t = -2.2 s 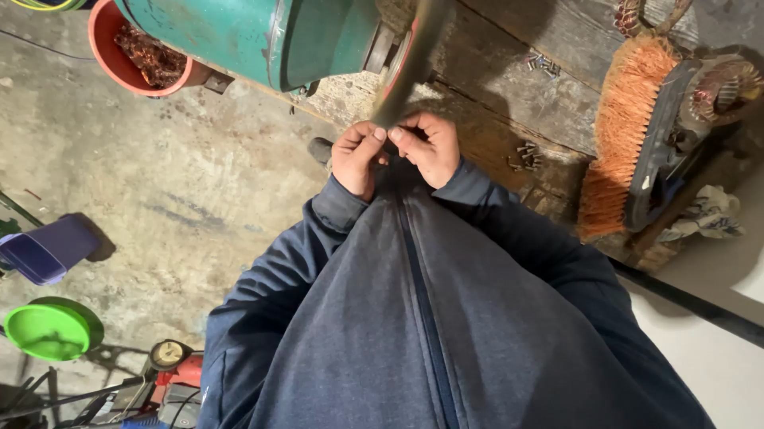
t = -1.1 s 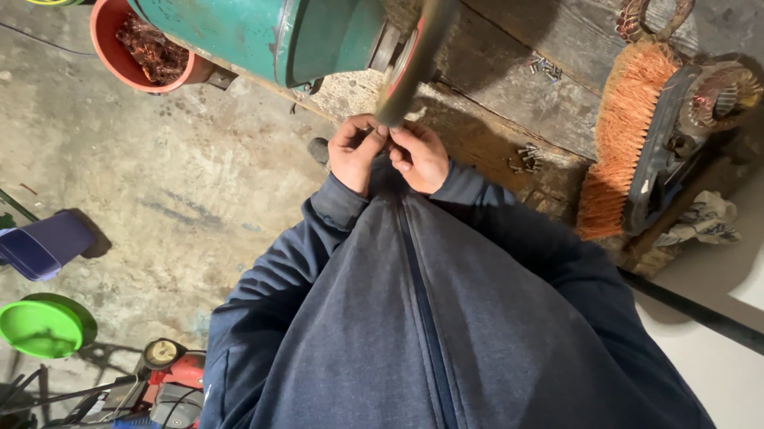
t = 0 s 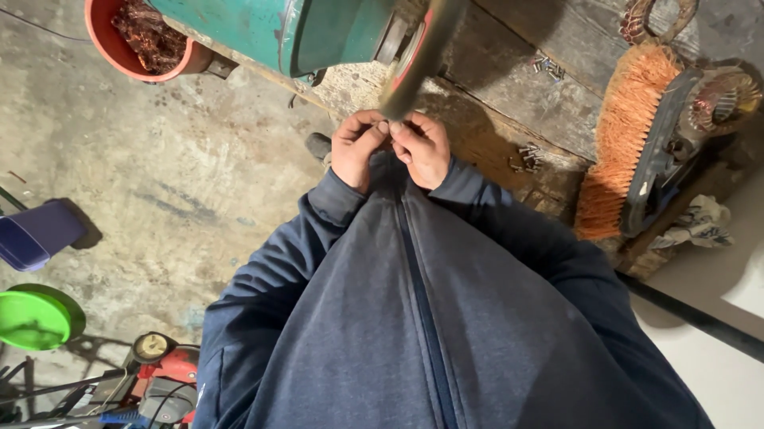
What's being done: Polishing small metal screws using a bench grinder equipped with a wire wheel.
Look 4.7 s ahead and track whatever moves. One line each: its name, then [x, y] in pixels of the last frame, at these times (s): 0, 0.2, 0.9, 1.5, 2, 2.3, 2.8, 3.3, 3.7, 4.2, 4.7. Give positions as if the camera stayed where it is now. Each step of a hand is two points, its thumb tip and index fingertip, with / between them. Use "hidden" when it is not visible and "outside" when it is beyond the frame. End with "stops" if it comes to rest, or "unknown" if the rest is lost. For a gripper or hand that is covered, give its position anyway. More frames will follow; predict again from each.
small metal screw: [389, 124] [385, 123] [386, 155] [398, 138] [397, 122] [394, 119] [394, 122] [407, 166] [472, 139] hidden hidden
left hand: [380, 127]/[382, 117] [376, 130]/[382, 119] [390, 155]/[394, 155] [393, 145]/[391, 142] [392, 131]/[388, 123] [386, 126]/[385, 124] [386, 126]/[385, 125] [392, 166]/[392, 161] [423, 182]/[423, 175] [434, 182]/[435, 179] [429, 180]/[430, 175]
right hand: [398, 125]/[390, 124] [395, 125]/[392, 131] [388, 157]/[388, 144] [404, 141]/[403, 137] [405, 124]/[402, 122] [402, 121]/[399, 118] [402, 121]/[401, 120] [411, 158]/[409, 157] [479, 149]/[479, 143] [550, 142]/[554, 133] [576, 83]/[584, 81]

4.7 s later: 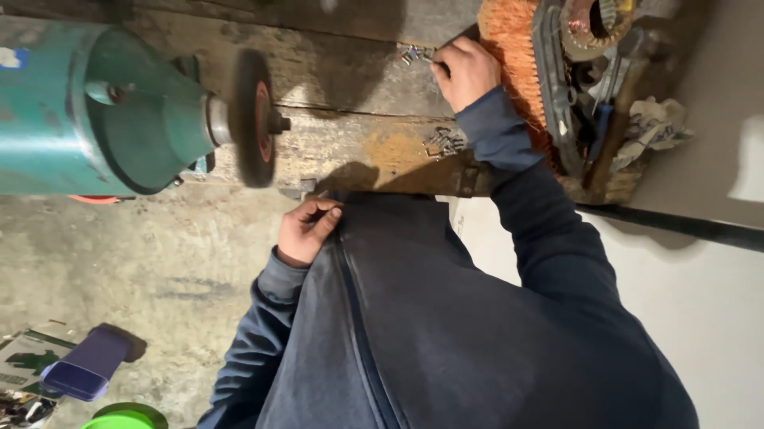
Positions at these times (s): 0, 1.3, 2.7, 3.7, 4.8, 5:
small blue-tipped screw: [430, 60] [286, 208] [270, 181] stops
left hand: [336, 211]/[336, 206] [290, 211]/[283, 203] [270, 185]/[276, 180] stops
right hand: [432, 61]/[438, 56] [290, 215]/[283, 204] [271, 185]/[268, 176] [273, 181]/[276, 177] stops

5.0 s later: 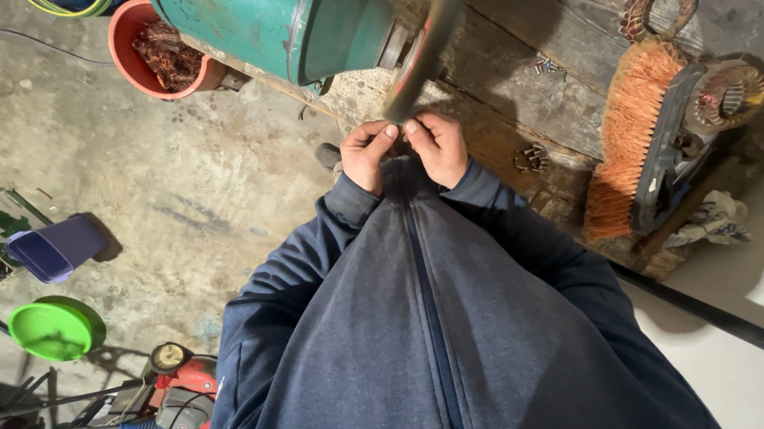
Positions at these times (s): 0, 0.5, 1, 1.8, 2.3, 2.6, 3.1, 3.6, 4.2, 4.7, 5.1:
small blue-tipped screw: [400, 126] [401, 127] [398, 128] [395, 126] [394, 127] [398, 128] [422, 176] [551, 147] hidden hidden hidden
left hand: [390, 131]/[394, 126] [390, 132]/[393, 127] [389, 130]/[391, 129] [386, 127]/[378, 136] [385, 126]/[377, 138] [389, 129]/[382, 138] [411, 177]/[406, 176] [446, 182]/[444, 181] [454, 179]/[452, 177] stops
right hand: [408, 123]/[405, 129] [408, 123]/[406, 131] [398, 133]/[398, 129] [396, 129]/[395, 126] [398, 130]/[396, 124] [400, 131]/[399, 125] [421, 171]/[422, 162] [555, 149]/[561, 143] [535, 152]/[548, 136] [522, 161]/[534, 152] [554, 107]/[561, 99]

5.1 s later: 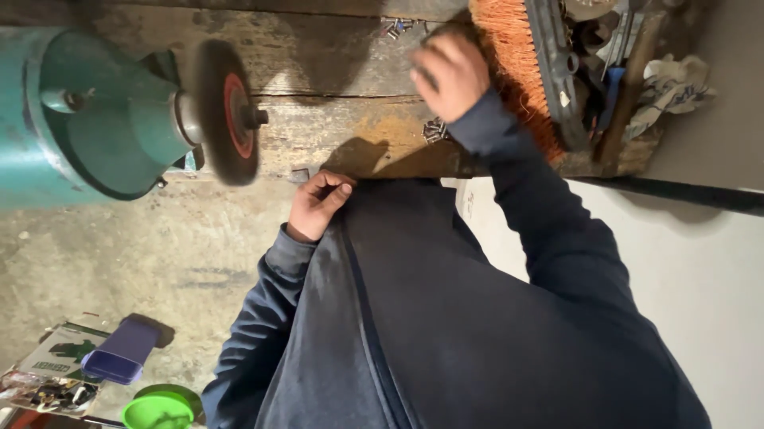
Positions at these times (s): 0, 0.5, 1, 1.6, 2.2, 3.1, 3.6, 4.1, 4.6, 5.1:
small blue-tipped screw: hidden [403, 28] [341, 138] [292, 194] [264, 181] [264, 177] [265, 178] stops
left hand: [347, 189]/[348, 187] [338, 191]/[338, 188] [328, 186]/[327, 173] [295, 201]/[295, 186] [266, 186]/[273, 176] [266, 183]/[271, 178] [264, 184]/[268, 179] [265, 183]/[270, 178] [266, 182]/[270, 178] [262, 187]/[266, 184]
right hand: [415, 75]/[418, 64] [412, 28]/[408, 22] [353, 139]/[341, 134] [297, 198]/[292, 190] [265, 185]/[265, 179] [263, 180]/[267, 175] [261, 179]/[269, 175] [264, 173]/[277, 180] [272, 167]/[284, 178] [276, 179]/[281, 188]

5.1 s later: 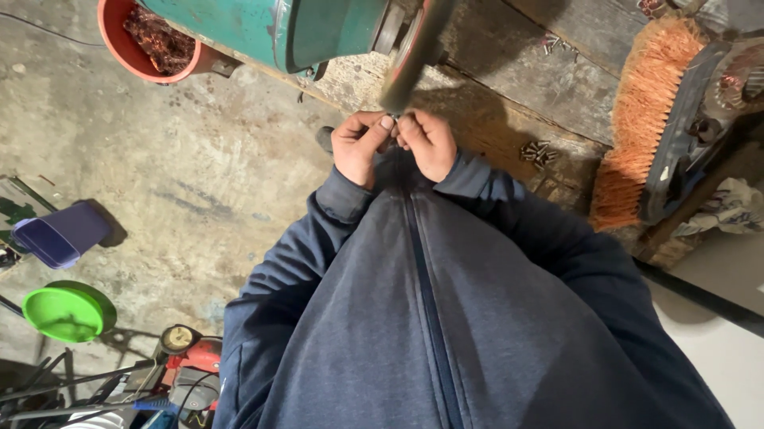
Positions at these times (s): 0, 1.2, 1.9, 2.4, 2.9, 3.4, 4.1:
small blue-tipped screw: [395, 118] [390, 115] [397, 141] [390, 116] [395, 139] [398, 166] [408, 164]
left hand: [385, 121]/[387, 121] [381, 114]/[378, 122] [387, 139]/[383, 136] [379, 115]/[376, 122] [383, 141]/[381, 140] [395, 174]/[402, 161] [394, 168]/[401, 165]
right hand: [403, 120]/[397, 132] [389, 118]/[384, 120] [390, 143]/[397, 139] [389, 120]/[389, 124] [391, 142]/[395, 138] [396, 171]/[408, 160] [417, 172]/[421, 155]

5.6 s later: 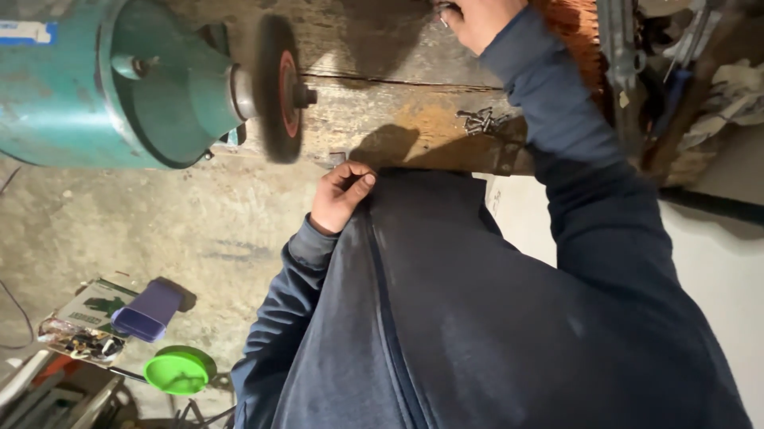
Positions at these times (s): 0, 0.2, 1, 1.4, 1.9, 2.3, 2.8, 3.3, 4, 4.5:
small metal screw: hidden hidden hidden hidden hidden [410, 31] [320, 167] [310, 163] stops
left hand: [371, 179]/[370, 178] [372, 180]/[371, 179] [368, 179]/[369, 177] [367, 178]/[367, 176] [367, 179]/[367, 177] [364, 177]/[365, 172] [322, 173]/[326, 159] [308, 170]/[315, 161] stops

